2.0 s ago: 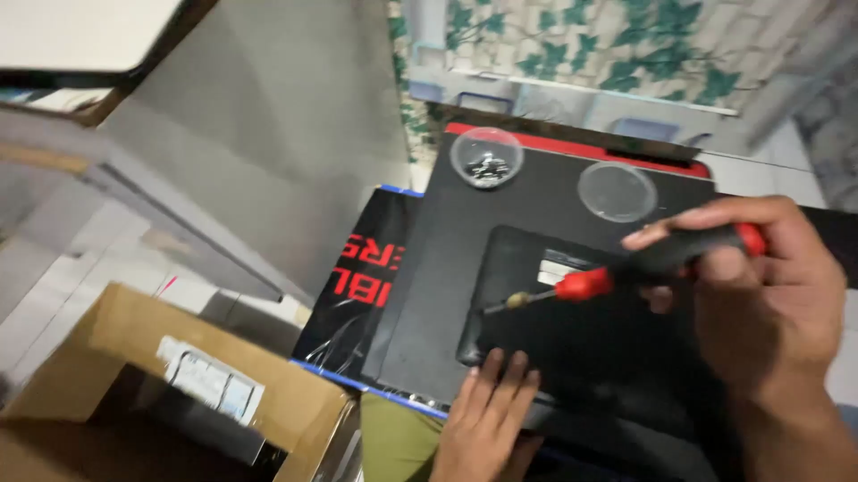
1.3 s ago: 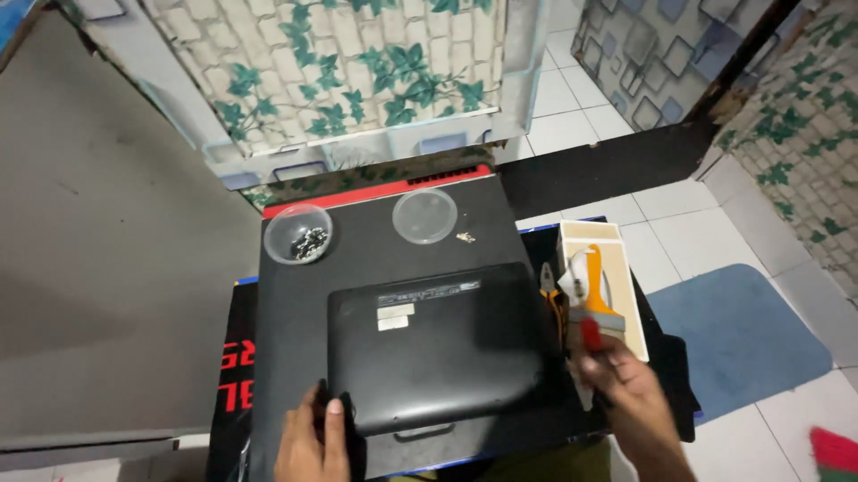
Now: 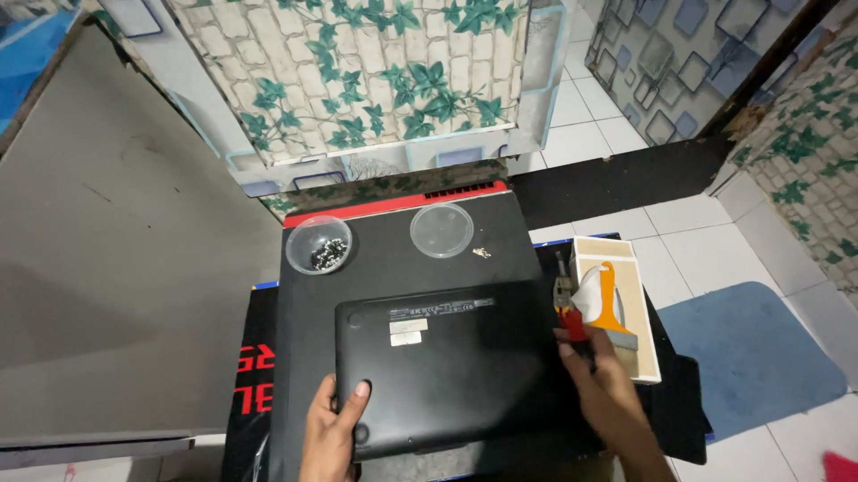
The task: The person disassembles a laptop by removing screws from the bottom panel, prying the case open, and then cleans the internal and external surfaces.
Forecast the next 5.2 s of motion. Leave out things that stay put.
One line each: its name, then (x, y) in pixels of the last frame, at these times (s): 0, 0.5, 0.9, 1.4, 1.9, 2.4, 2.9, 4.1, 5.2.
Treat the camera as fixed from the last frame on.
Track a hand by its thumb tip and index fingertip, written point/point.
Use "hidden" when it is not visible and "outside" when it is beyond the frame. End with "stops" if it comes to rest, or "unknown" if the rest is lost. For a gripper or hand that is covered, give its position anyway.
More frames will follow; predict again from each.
black laptop: (453, 370) (455, 378) (440, 390) (408, 395) (408, 395) (413, 401) (413, 394) (413, 388) (394, 389)
red and black screwdriver: (575, 328) (603, 337) (597, 361) (538, 404) (511, 446) (512, 448) (519, 443) (505, 427) (522, 453)
left hand: (364, 382)/(363, 379) (359, 422)/(346, 400) (334, 426)/(328, 398) (301, 380)/(305, 386) (311, 368)/(311, 377) (321, 360)/(311, 371) (336, 341)/(315, 334) (330, 349)/(312, 329) (477, 424)/(466, 420)
right hand: (564, 339)/(566, 326) (567, 349)/(582, 332) (562, 378)/(580, 361) (514, 418)/(532, 408) (499, 453)/(507, 430) (495, 464)/(508, 434) (491, 469)/(517, 449) (486, 452)/(511, 438) (517, 471)/(519, 454)

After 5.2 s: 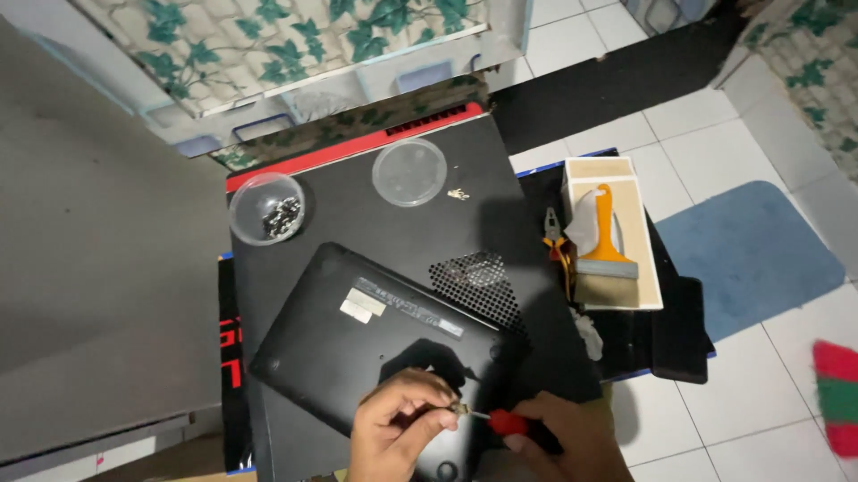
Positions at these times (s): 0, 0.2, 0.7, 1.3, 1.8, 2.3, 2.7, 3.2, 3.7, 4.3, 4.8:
red and black screwdriver: (513, 424) (514, 425) (492, 422) (450, 429) (452, 429) (462, 430) (492, 433) (491, 433) (502, 435) (554, 436) (553, 433)
left hand: (458, 409)/(445, 406) (445, 411)/(447, 413) (431, 399)/(427, 418) (384, 417)/(383, 429) (384, 414)/(384, 426) (391, 419)/(403, 426) (408, 423)/(411, 434) (397, 423)/(404, 426) (387, 417)/(401, 425) (397, 425)/(402, 423) (417, 426)/(415, 421)
right hand: (511, 436)/(512, 416) (513, 433)/(511, 414) (610, 387)/(597, 369) (646, 333)/(706, 323) (647, 337)/(711, 321) (736, 367)/(763, 365) (547, 462)/(547, 410) (540, 454)/(543, 414) (549, 457)/(553, 417) (598, 455)/(633, 412) (644, 442)/(630, 408)

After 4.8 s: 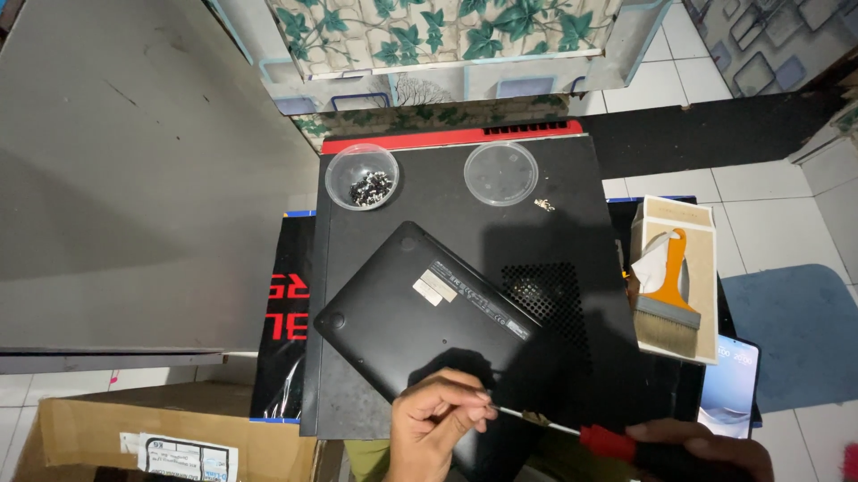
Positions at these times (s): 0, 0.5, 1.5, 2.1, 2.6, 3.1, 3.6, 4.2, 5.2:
red and black screwdriver: (619, 446) (629, 448) (642, 423) (670, 413) (721, 380) (693, 356) (680, 347) (669, 351) (658, 357)
left hand: (487, 406)/(487, 400) (499, 416)/(504, 415) (522, 414)/(523, 395) (536, 413)/(525, 369) (562, 441)/(576, 369) (558, 431)/(577, 368) stops
right hand: (705, 480)/(696, 443) (691, 468)/(702, 439) (711, 432)/(708, 407) (750, 430)/(750, 405) (760, 389)/(831, 364) (714, 362)/(768, 332) (694, 355)/(745, 315) (676, 352)/(688, 327) (655, 366)/(667, 334)

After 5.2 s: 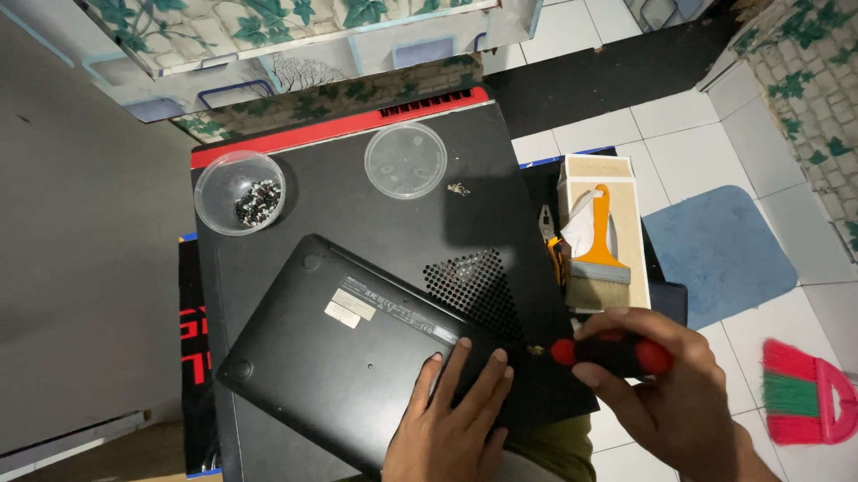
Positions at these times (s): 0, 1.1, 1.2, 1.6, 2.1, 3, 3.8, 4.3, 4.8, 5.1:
red and black screwdriver: (586, 352) (579, 360) (575, 359) (568, 358) (575, 356) (557, 361) (552, 392) (554, 377) (543, 371) (577, 380)
right hand: (584, 364)/(593, 324) (569, 381)/(578, 330) (565, 380)/(572, 334) (554, 383)/(571, 330) (578, 370)/(592, 322) (556, 359)/(570, 335) (515, 390)/(526, 414) (538, 397)/(542, 338) (561, 395)/(536, 320) (537, 367)/(602, 387)

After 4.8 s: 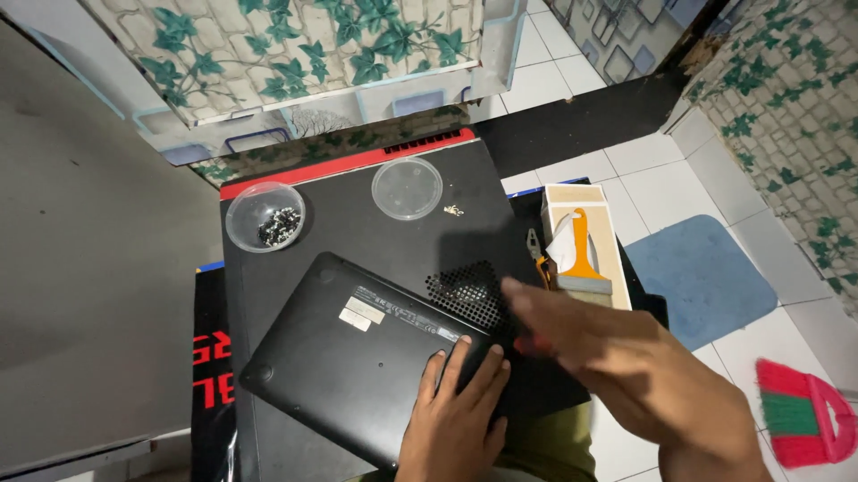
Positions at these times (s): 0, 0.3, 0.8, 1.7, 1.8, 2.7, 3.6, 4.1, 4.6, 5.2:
red and black screwdriver: (530, 337) (556, 337) (529, 344) (549, 338) (537, 332) (552, 348) (552, 343) (563, 344) (546, 346) (540, 351)
left hand: (504, 423)/(507, 364) (503, 423)/(507, 365) (504, 423)/(507, 364) (509, 366)/(507, 329) (546, 374)/(523, 318) (559, 372)/(548, 270) (563, 361)/(561, 292) (566, 371)/(560, 299) (543, 347)/(546, 295) (560, 375)/(554, 293)
right hand: (546, 357)/(521, 295) (523, 328)/(576, 341) (550, 363)/(498, 315) (519, 346)/(538, 323) (539, 325)/(536, 309) (538, 383)/(537, 343) (537, 372)/(549, 329) (548, 376)/(554, 326) (568, 354)/(535, 331) (557, 355)/(543, 336)

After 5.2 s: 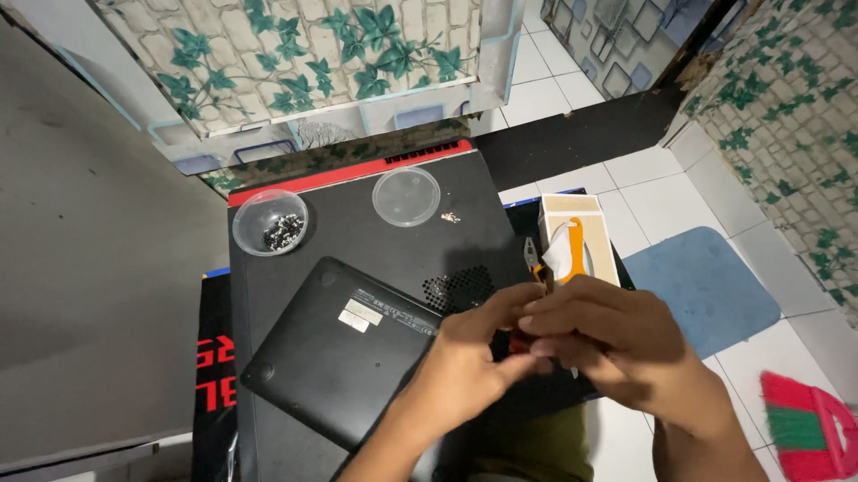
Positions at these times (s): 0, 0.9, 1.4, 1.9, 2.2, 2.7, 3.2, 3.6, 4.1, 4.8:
black laptop: (375, 364) (375, 364) (375, 364) (375, 364) (375, 364) (375, 364) (368, 367) (366, 373) (368, 384) (355, 384)
red and black screwdriver: (528, 343) (555, 318) (564, 333) (541, 352) (545, 347) (532, 350) (506, 328) (483, 345) (446, 440) (533, 367)
left hand: (548, 367)/(542, 289) (460, 350)/(477, 314) (507, 391)/(508, 372) (496, 396)/(493, 402) (487, 399)/(484, 408) (486, 426)/(482, 436) (307, 452)/(320, 447) (302, 434)/(314, 432) (303, 379)/(313, 382) (350, 380)/(358, 385)
right hand: (543, 345)/(529, 327) (548, 324)/(559, 283) (571, 319)/(602, 277) (551, 339)/(575, 297) (556, 331)/(583, 294) (557, 316)/(550, 280) (481, 336)/(494, 310) (469, 373)/(474, 336) (435, 475)/(438, 422) (522, 385)/(508, 344)

